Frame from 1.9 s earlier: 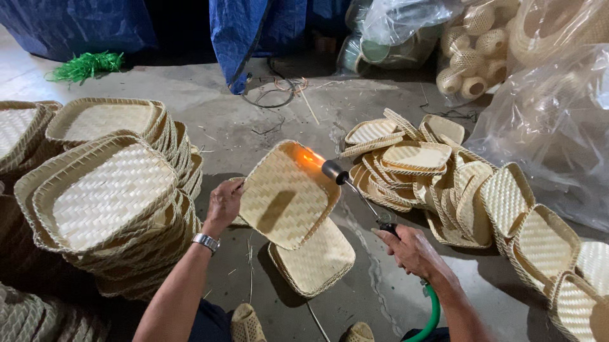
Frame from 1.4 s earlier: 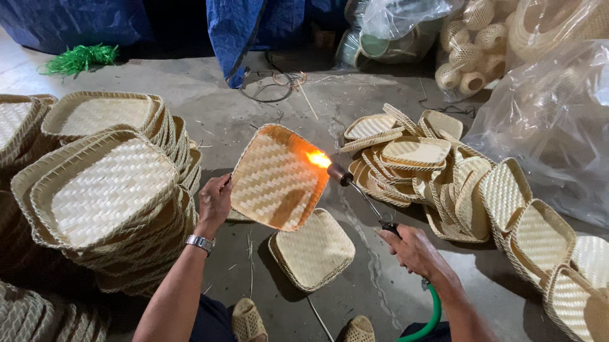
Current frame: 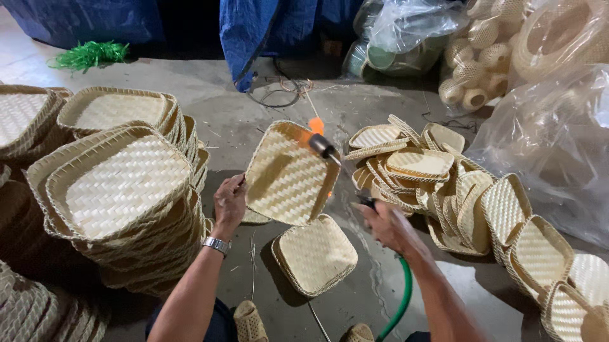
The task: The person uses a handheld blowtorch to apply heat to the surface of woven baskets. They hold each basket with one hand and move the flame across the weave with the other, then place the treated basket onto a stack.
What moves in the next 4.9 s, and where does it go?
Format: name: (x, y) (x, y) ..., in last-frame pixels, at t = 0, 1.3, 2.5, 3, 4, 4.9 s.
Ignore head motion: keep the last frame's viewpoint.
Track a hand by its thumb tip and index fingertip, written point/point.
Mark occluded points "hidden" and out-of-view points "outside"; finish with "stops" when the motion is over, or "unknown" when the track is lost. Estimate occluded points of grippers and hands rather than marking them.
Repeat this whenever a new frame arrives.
blowtorch with green hose: (347, 173) (324, 211) (388, 162) (392, 166) (308, 240) (344, 199)
square woven bamboo tray: (291, 173) (255, 142) (316, 175) (332, 226) (257, 158) (264, 166)
left hand: (245, 184)/(245, 174) (225, 180)/(217, 168) (293, 228)/(289, 218) (280, 208)/(285, 215) (225, 186)/(222, 179) (227, 188)/(224, 180)
right hand: (361, 207)/(366, 222) (347, 241)/(355, 249) (359, 199)/(365, 207) (381, 209)/(389, 217) (337, 268)/(348, 279) (360, 231)/(370, 243)

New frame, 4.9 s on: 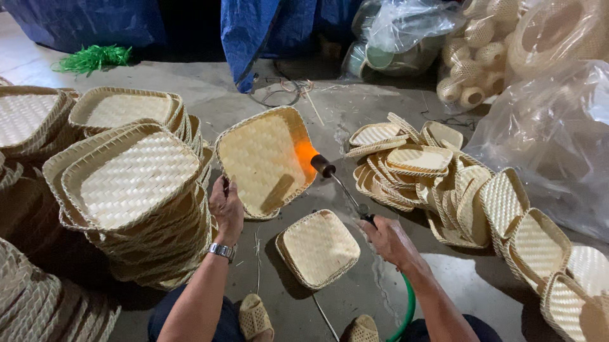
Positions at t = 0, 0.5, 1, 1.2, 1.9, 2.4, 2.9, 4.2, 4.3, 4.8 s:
blowtorch with green hose: (345, 192) (350, 185) (337, 179) (347, 202) (366, 182) (388, 196) (342, 220) (348, 215) (354, 212) (371, 209)
square woven bamboo tray: (267, 161) (274, 171) (283, 179) (276, 174) (299, 214) (308, 241) (310, 237) (274, 195) (278, 196) (274, 191)
left hand: (232, 182)/(228, 175) (238, 183)/(237, 179) (244, 188)/(238, 174) (242, 186)/(228, 164) (286, 226)/(285, 199) (277, 246)/(291, 220) (284, 231)/(288, 225) (255, 203)/(253, 192) (254, 201)/(252, 192) (237, 184)/(239, 188)
right hand: (361, 223)/(371, 235) (362, 215)/(374, 231) (354, 208)/(357, 216) (361, 222)/(371, 239) (381, 216)/(381, 228) (396, 228)/(406, 249) (362, 245)/(371, 259) (379, 248)/(386, 265) (382, 246)/(389, 264) (393, 240)/(405, 262)

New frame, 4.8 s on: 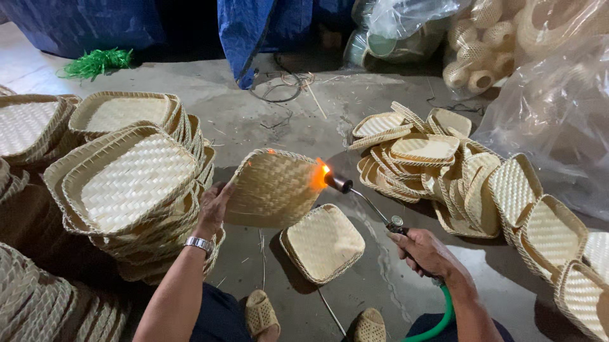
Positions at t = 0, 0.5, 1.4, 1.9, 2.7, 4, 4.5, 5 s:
blowtorch with green hose: (369, 203) (363, 204) (316, 222) (340, 196) (316, 185) (306, 222) (317, 217) (318, 191)
square woven bamboo tray: (271, 188) (267, 172) (265, 169) (272, 174) (277, 184) (252, 171) (257, 169) (274, 179)
left hand: (233, 184)/(236, 187) (215, 177)/(222, 182) (226, 180)/(232, 180) (227, 180)/(234, 180) (244, 185)/(252, 182) (219, 182)/(223, 173) (217, 181)/(221, 170) (237, 183)/(245, 179)
right hand: (391, 234)/(405, 256) (389, 236)/(401, 256) (346, 247)/(349, 257) (363, 225)/(370, 242) (344, 209)/(345, 215) (335, 247)/(341, 253) (345, 245)/(354, 254) (347, 222)/(356, 234)

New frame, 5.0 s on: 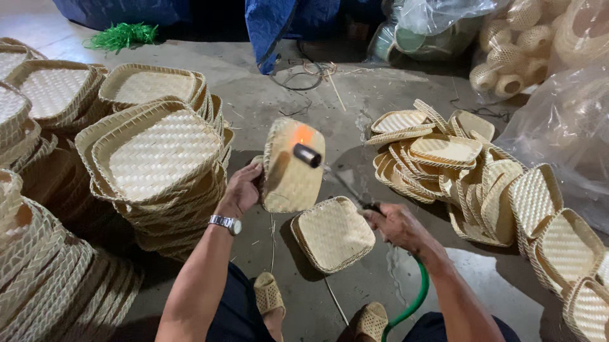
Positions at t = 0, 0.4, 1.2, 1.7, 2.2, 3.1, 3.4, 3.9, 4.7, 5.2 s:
blowtorch with green hose: (340, 181) (381, 180) (408, 171) (422, 182) (425, 191) (422, 192) (423, 192) (408, 186) (403, 179) (375, 192)
square woven bamboo tray: (292, 166) (287, 176) (259, 175) (259, 175) (260, 172) (270, 161) (271, 164) (271, 179) stops
square woven bamboo tray: (335, 233) (335, 233) (335, 233) (335, 233) (335, 233) (335, 233) (335, 233) (337, 234) (331, 234) (315, 145)
left hand: (259, 166)/(266, 163) (280, 178)/(282, 176) (310, 229)/(298, 223) (261, 196)/(246, 207) (247, 188)/(247, 194) (278, 199)/(274, 188) (274, 203)/(270, 192) (299, 230)/(295, 221) (310, 231)/(310, 226) (291, 182)/(291, 177)
right hand: (366, 213)/(374, 226) (403, 212)/(411, 229) (424, 203)/(435, 222) (437, 219)/(442, 227) (444, 231)/(449, 233) (440, 229)/(446, 233) (441, 230)/(447, 232) (428, 222)/(434, 231) (397, 198)/(397, 199) (396, 225)/(399, 233)

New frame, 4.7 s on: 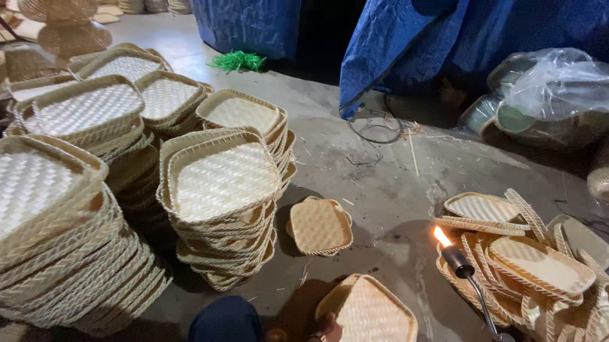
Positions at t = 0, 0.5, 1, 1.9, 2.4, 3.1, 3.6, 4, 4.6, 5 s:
blowtorch with green hose: (478, 293) (437, 303) (427, 292) (447, 269) (450, 255) (448, 237) (432, 234) (407, 227) (422, 267) (434, 239)
square woven bamboo tray: (369, 314) (378, 211) (369, 182) (365, 196) (365, 203) (373, 216) (374, 220) (377, 223) (371, 206) (376, 196)
left hand: (346, 303)/(347, 296) (341, 243)/(341, 237) (327, 210)/(329, 203) (323, 215)/(326, 208) (321, 219)/(324, 212) (328, 226)/(326, 228) (331, 228)/(330, 230) (335, 230)/(333, 231) (331, 226)/(333, 221) (334, 229)/(335, 224)
right hand: (464, 315)/(463, 314) outside outside (457, 316)/(467, 309) (460, 303)/(475, 304) (453, 279)/(473, 289) (440, 277)/(460, 288) (423, 275)/(440, 290) (426, 311)/(437, 326) (426, 290)/(431, 301)

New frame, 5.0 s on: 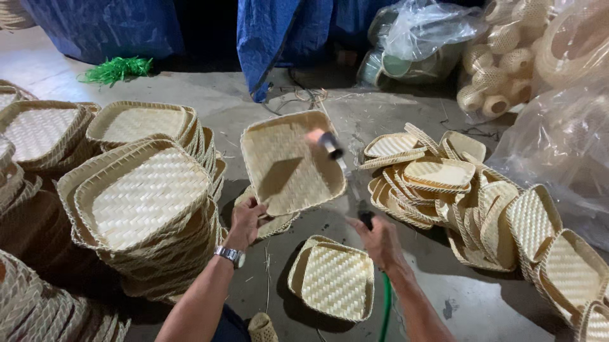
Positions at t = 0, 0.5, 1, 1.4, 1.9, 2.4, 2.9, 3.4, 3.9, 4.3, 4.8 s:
blowtorch with green hose: (346, 181) (398, 165) (379, 171) (380, 177) (320, 223) (330, 240) (349, 202) (354, 193) (352, 190) (347, 207) (339, 196)
square woven bamboo tray: (293, 162) (323, 183) (337, 252) (326, 243) (305, 196) (273, 165) (277, 170) (282, 176) (292, 184) (296, 187) (310, 208)
left hand: (267, 204)/(267, 201) (300, 227)/(298, 226) (284, 203)/(288, 195) (276, 207)/(274, 215) (256, 194)/(261, 193) (232, 186)/(232, 183) (234, 187)/(236, 184) (237, 188)/(239, 185) (246, 191)/(247, 187) (252, 193)/(248, 175) (269, 201)/(272, 189)
right hand: (351, 222)/(359, 230) (373, 200)/(381, 208) (381, 216)/(389, 220) (379, 219)/(383, 226) (344, 252)/(348, 264) (354, 268)/(362, 276) (363, 233)/(380, 244) (367, 220)/(379, 234) (358, 219)/(368, 228) (362, 235)/(380, 246) (358, 231)/(372, 245)

